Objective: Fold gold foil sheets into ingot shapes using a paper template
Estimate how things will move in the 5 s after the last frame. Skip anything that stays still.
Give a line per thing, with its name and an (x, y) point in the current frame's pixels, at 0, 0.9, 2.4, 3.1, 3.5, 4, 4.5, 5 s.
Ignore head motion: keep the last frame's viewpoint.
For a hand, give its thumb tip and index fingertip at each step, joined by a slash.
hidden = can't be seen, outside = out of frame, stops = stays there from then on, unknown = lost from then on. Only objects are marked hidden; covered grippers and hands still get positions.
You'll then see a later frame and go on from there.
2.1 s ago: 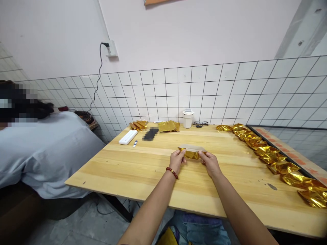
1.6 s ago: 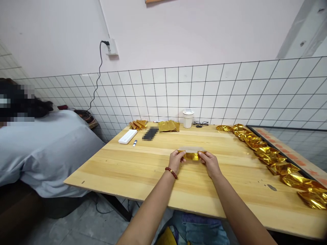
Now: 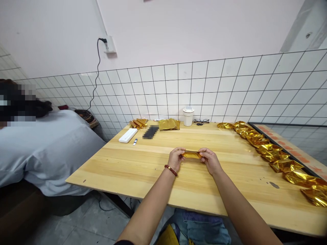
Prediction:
folded gold foil sheet: (192, 154) (191, 146) (198, 149) (197, 147) (195, 147) (196, 149) (185, 146) (186, 147)
left hand: (185, 152)/(184, 149) (181, 144)/(181, 145) (193, 153)/(192, 154) (190, 150)/(189, 155) (188, 148)/(186, 148) (188, 149)/(188, 148) (194, 153)/(193, 150) (192, 152)/(192, 152)
right hand: (200, 153)/(200, 152) (200, 149)/(199, 150) (197, 151)/(199, 149) (205, 148)/(206, 148) (203, 148)/(204, 147) (207, 148)/(207, 146) (198, 150)/(196, 146) (195, 152)/(195, 151)

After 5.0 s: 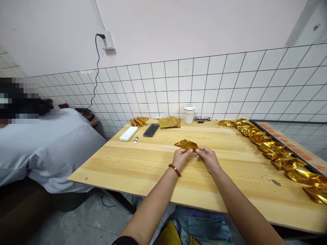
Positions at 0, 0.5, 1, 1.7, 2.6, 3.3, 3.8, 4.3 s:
left hand: (193, 150)/(193, 150) (190, 147)/(189, 147) (181, 142)/(184, 145) (191, 147)/(191, 148) (195, 151)/(193, 150) (182, 143)/(181, 144) (183, 144)/(181, 146) (184, 144)/(180, 144)

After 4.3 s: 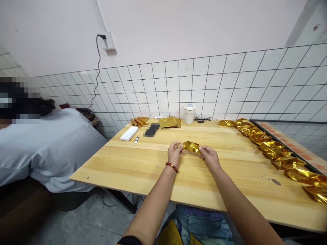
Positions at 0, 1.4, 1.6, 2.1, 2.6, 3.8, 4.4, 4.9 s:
left hand: (184, 144)/(180, 144) (185, 148)/(185, 147) (184, 148)/(186, 144) (186, 147)/(184, 142) (185, 148)/(186, 149) (188, 148)/(188, 146) (188, 146)/(185, 145) (186, 145)/(184, 146)

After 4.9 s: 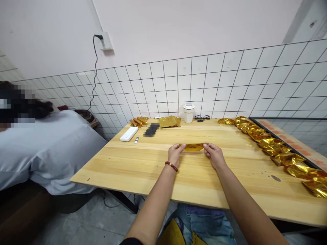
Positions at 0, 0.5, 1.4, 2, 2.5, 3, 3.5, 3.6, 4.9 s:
folded gold foil sheet: (194, 147) (192, 143) (193, 143) (193, 142) (189, 144) (185, 145) (187, 146) (187, 146) (191, 146)
left hand: (186, 144)/(184, 145) (183, 142)/(184, 142) (186, 145)/(183, 142) (189, 147)/(184, 139) (184, 143)/(181, 143) (191, 147)/(190, 147) (178, 140)/(179, 144) (178, 140)/(178, 144) (192, 149)/(192, 149)
right hand: (204, 145)/(203, 145) (203, 145)/(202, 143) (202, 147)/(203, 141) (201, 146)/(203, 145) (199, 147)/(199, 148) (195, 151)/(196, 153) (195, 150)/(196, 153) (195, 150)/(196, 153) (202, 141)/(199, 144)

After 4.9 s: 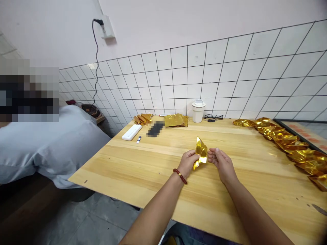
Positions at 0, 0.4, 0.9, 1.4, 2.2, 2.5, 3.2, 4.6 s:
folded gold foil sheet: (201, 153) (201, 154) (196, 146) (191, 143) (194, 144) (195, 144) (196, 146) (196, 142)
left hand: (202, 157)/(201, 158) (202, 156)/(197, 159) (191, 145)/(188, 145) (189, 140)/(190, 141) (190, 139)/(192, 142) (192, 141)/(192, 140) (192, 141)/(193, 143) (194, 141)/(193, 140)
right hand: (215, 149)/(210, 150) (208, 138)/(202, 145) (203, 141)/(204, 149) (202, 142)/(199, 146) (203, 141)/(200, 147) (200, 142)/(200, 149) (201, 142)/(200, 146) (203, 142)/(201, 140)

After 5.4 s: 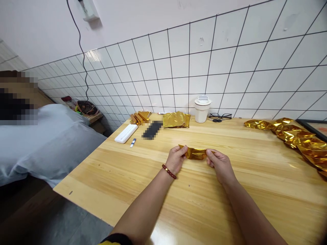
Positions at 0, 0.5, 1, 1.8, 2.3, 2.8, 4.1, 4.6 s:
left hand: (188, 147)/(186, 152) (196, 152)/(196, 151) (195, 153)/(196, 153) (186, 144)/(186, 145) (195, 151)/(196, 149) (197, 152)/(195, 153) (192, 151)/(192, 152) (190, 146)/(185, 152)
right hand: (207, 150)/(203, 153) (204, 152)/(202, 154) (206, 153)/(206, 158) (210, 149)/(212, 159) (210, 149)/(208, 156) (201, 155)/(203, 161) (211, 152)/(208, 155) (212, 148)/(214, 155)

